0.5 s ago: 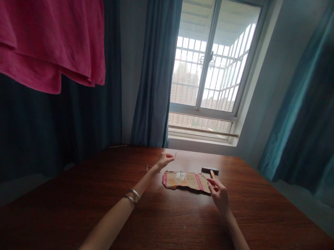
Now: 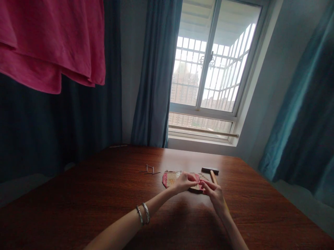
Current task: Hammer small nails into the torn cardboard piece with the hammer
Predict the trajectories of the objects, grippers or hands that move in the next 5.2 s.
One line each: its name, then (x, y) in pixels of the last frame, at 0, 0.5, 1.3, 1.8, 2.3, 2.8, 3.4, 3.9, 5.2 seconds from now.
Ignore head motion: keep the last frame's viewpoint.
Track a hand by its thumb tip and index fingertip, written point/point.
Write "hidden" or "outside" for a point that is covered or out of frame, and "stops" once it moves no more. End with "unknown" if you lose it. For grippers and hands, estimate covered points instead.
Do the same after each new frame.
wooden-handled hammer: (216, 183) (216, 183) (216, 183) (216, 183) (216, 183) (216, 183) (215, 185) (214, 182) (199, 176)
small metal nail: (199, 178) (199, 183) (186, 169) (183, 172) stops
left hand: (199, 183)/(198, 186) (201, 185)/(200, 186) (175, 169)/(178, 166) (175, 171)/(178, 167) (183, 173)/(182, 171) (184, 172)/(183, 172) stops
right hand: (203, 182)/(200, 181) (200, 183)/(198, 182) (186, 169)/(184, 170) (184, 172)/(181, 171) (184, 174)/(181, 174) (184, 174)/(181, 176) (214, 179)/(219, 180) (212, 178)/(212, 181) (199, 180)/(198, 182)

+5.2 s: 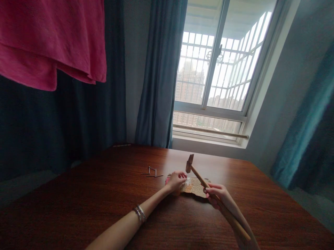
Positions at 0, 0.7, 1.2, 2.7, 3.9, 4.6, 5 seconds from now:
wooden-handled hammer: (207, 187) (207, 190) (206, 190) (207, 191) (225, 194) (230, 201) (229, 201)
left hand: (186, 179)/(187, 179) (186, 179)/(187, 179) (186, 179)/(187, 180) (186, 180)/(187, 180) (186, 181)/(187, 174) (187, 194)/(187, 177) (187, 195)/(187, 177)
right hand: (206, 189)/(205, 191) (206, 192)/(207, 194) (205, 193)/(204, 194) (205, 193)/(204, 194) (220, 190)/(219, 187) (228, 194)/(226, 194) (227, 196)/(227, 194)

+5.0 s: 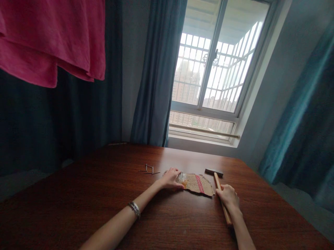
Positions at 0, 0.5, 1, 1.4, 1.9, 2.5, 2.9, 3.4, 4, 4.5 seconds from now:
small metal nail: (146, 168) (146, 168) (146, 168) (146, 169) (148, 168) (150, 166) (151, 166) (158, 156) (194, 179) (189, 172)
left hand: (183, 190)/(183, 173) (182, 182)/(182, 166) (147, 165)/(146, 163) (148, 168)/(146, 165) (148, 169)/(146, 164) (148, 166)/(147, 163) (148, 166)/(149, 166) (160, 156)/(160, 155) (194, 183)/(194, 182) (179, 172)/(182, 167)
right hand: (219, 189)/(219, 188) (221, 184)/(223, 183) (210, 184)/(207, 182) (208, 184)/(204, 183) (208, 184)/(204, 184) (207, 185)/(204, 184) (207, 185)/(204, 184) (204, 183)/(201, 182) (196, 180)/(194, 180) (190, 172)/(188, 172)

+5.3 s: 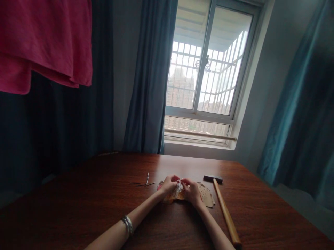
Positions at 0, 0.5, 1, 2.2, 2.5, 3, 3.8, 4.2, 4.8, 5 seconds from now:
wooden-handled hammer: (221, 200) (221, 200) (221, 200) (220, 198) (223, 199) (205, 190) (190, 197) stops
right hand: (183, 182)/(180, 182) (182, 184)/(180, 186) (183, 186)/(180, 188) (223, 207)/(226, 210) (226, 205)/(225, 211) (210, 198)/(207, 191) (206, 219)/(199, 206) (205, 222)/(200, 206) stops

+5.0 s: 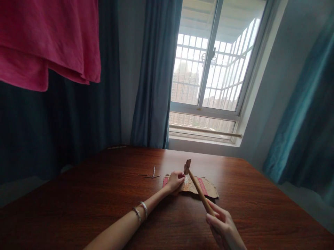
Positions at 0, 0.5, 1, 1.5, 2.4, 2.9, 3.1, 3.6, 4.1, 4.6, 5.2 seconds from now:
wooden-handled hammer: (198, 189) (199, 188) (199, 189) (198, 188) (198, 188) (208, 188) (219, 192) (226, 197) stops
left hand: (184, 178)/(186, 179) (185, 178)/(186, 179) (184, 178)/(185, 179) (184, 178)/(186, 179) (184, 178)/(185, 179) (184, 179)/(186, 179) (184, 179)/(185, 179) (183, 180)/(186, 179) (185, 182)/(185, 180) (186, 189)/(185, 177) (156, 166)/(157, 165)
right hand: (208, 213)/(204, 199) (208, 212)/(204, 197) (208, 212)/(204, 199) (208, 212)/(204, 198) (208, 212)/(203, 198) (212, 207)/(212, 195) (219, 205)/(222, 197) (229, 213)/(229, 203) (227, 209)/(226, 205) (228, 210)/(229, 207) (198, 177)/(195, 177)

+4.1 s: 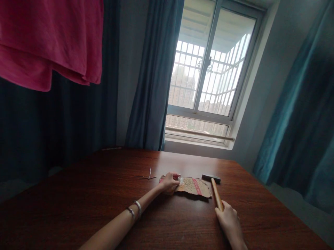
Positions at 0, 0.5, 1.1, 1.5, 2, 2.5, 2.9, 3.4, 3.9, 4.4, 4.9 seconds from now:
small metal nail: (151, 169) (151, 169) (151, 170) (151, 170) (151, 169) (180, 169) (184, 171) (187, 173) (183, 177) stops
left hand: (180, 183)/(181, 181) (182, 190)/(181, 178) (153, 167)/(153, 167) (150, 171)/(149, 170) (150, 169)/(149, 169) (180, 169)/(180, 172) (183, 172)/(184, 175) (174, 166)/(175, 165) (175, 177)/(177, 170) (174, 178)/(177, 171) (180, 177)/(180, 174)
right hand: (219, 207)/(218, 204) (220, 208)/(222, 206) (193, 177)/(190, 178) (192, 177)/(190, 179) (192, 178)/(190, 178) (184, 172)/(180, 173) (184, 173)/(181, 173) (185, 174)/(184, 175) (183, 176)/(181, 176) stops

